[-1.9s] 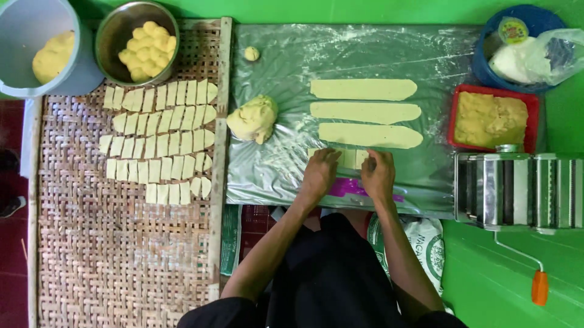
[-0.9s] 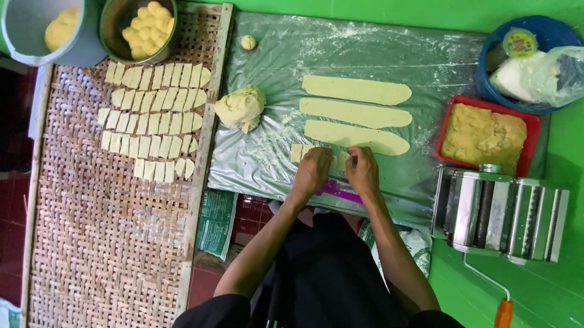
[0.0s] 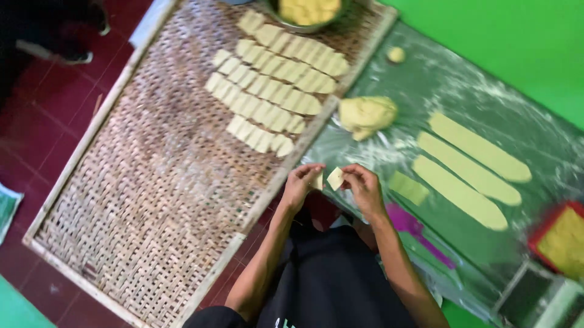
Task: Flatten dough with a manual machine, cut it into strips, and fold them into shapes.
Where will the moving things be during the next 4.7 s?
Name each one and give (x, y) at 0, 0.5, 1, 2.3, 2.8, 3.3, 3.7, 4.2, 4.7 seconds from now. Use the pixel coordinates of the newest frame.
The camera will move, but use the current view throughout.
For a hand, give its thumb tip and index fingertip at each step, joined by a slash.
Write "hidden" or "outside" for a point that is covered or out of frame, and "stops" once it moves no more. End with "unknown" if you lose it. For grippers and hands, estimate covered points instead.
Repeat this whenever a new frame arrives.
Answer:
small rectangular dough piece: (335, 179) (246, 144) (241, 124) (228, 123) stops
small rectangular dough piece: (317, 180) (247, 164) hidden hidden hidden hidden hidden hidden hidden
left hand: (319, 169)/(322, 167) (250, 152)/(253, 152) (246, 134)/(247, 136) (245, 142)/(238, 136) (255, 146)/(250, 141) (251, 147)/(247, 142) stops
right hand: (345, 174)/(341, 172) (257, 139)/(255, 136) (257, 123)/(257, 120) (261, 128)/(263, 125) (263, 128)/(263, 120) (256, 131)/(257, 128) (260, 131)/(260, 128) (263, 130)/(265, 127) (265, 129)/(267, 126)

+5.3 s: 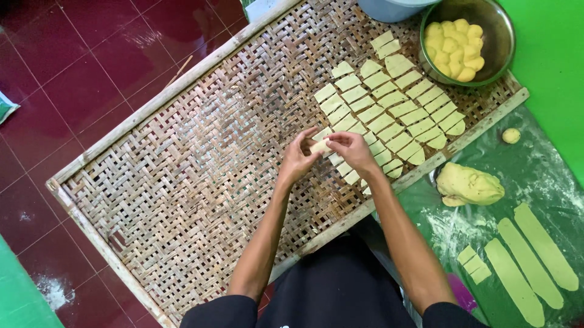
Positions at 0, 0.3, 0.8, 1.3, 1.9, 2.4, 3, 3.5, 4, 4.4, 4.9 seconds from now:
small rectangular dough piece: (319, 147) (315, 125) stops
small rectangular dough piece: (481, 273) (481, 273) (481, 273) (481, 273) (481, 273) (481, 273) hidden hidden (476, 270) (423, 234) (349, 169)
small rectangular dough piece: (474, 264) (474, 264) (474, 264) (474, 264) (474, 264) (474, 264) (474, 264) (475, 275) (464, 255) (403, 231) (339, 187)
left hand: (324, 154)/(317, 127) (312, 130)/(308, 119) (313, 129)/(311, 125) (311, 131)/(306, 126) (367, 191)/(368, 185) (442, 254)/(446, 251) (454, 251)/(455, 246) (464, 257)/(462, 256) (451, 246)/(453, 239) (398, 215)/(400, 211) (339, 173)/(334, 171)
right hand: (328, 144)/(326, 136) (326, 126)/(326, 120) (325, 120)/(324, 118) (326, 117)/(325, 115) (406, 203)/(406, 199) (458, 262)/(461, 256) (462, 263)/(466, 258) (462, 268)/(464, 265) (465, 264)/(464, 258) (417, 223)/(414, 217) (354, 164)/(352, 159)

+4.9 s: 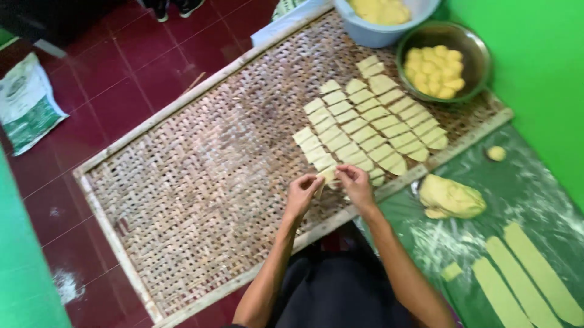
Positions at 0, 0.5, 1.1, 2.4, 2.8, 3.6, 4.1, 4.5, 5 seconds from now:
small rectangular dough piece: (328, 174) (302, 120) (298, 120) (292, 126) stops
small rectangular dough piece: (318, 190) hidden hidden (295, 112) (295, 114) (285, 116) stops
small rectangular dough piece: (452, 272) (452, 272) (452, 272) (452, 272) (452, 272) (452, 272) (452, 272) (444, 276) (457, 290)
left hand: (322, 180)/(320, 180) (301, 127)/(298, 128) (299, 128)/(294, 129) (289, 118)/(284, 108) (288, 120)/(282, 108) (372, 240)/(373, 236) (425, 294)/(429, 289) (429, 269)/(429, 257) (442, 283)/(443, 271)
right hand: (336, 172)/(336, 168) (310, 122)/(312, 119) (310, 123)/(310, 122) (306, 115)/(305, 112) (306, 117)/(306, 114) (384, 233)/(384, 229) (451, 311)/(455, 307) (455, 327)/(457, 322) (446, 320)/(449, 313)

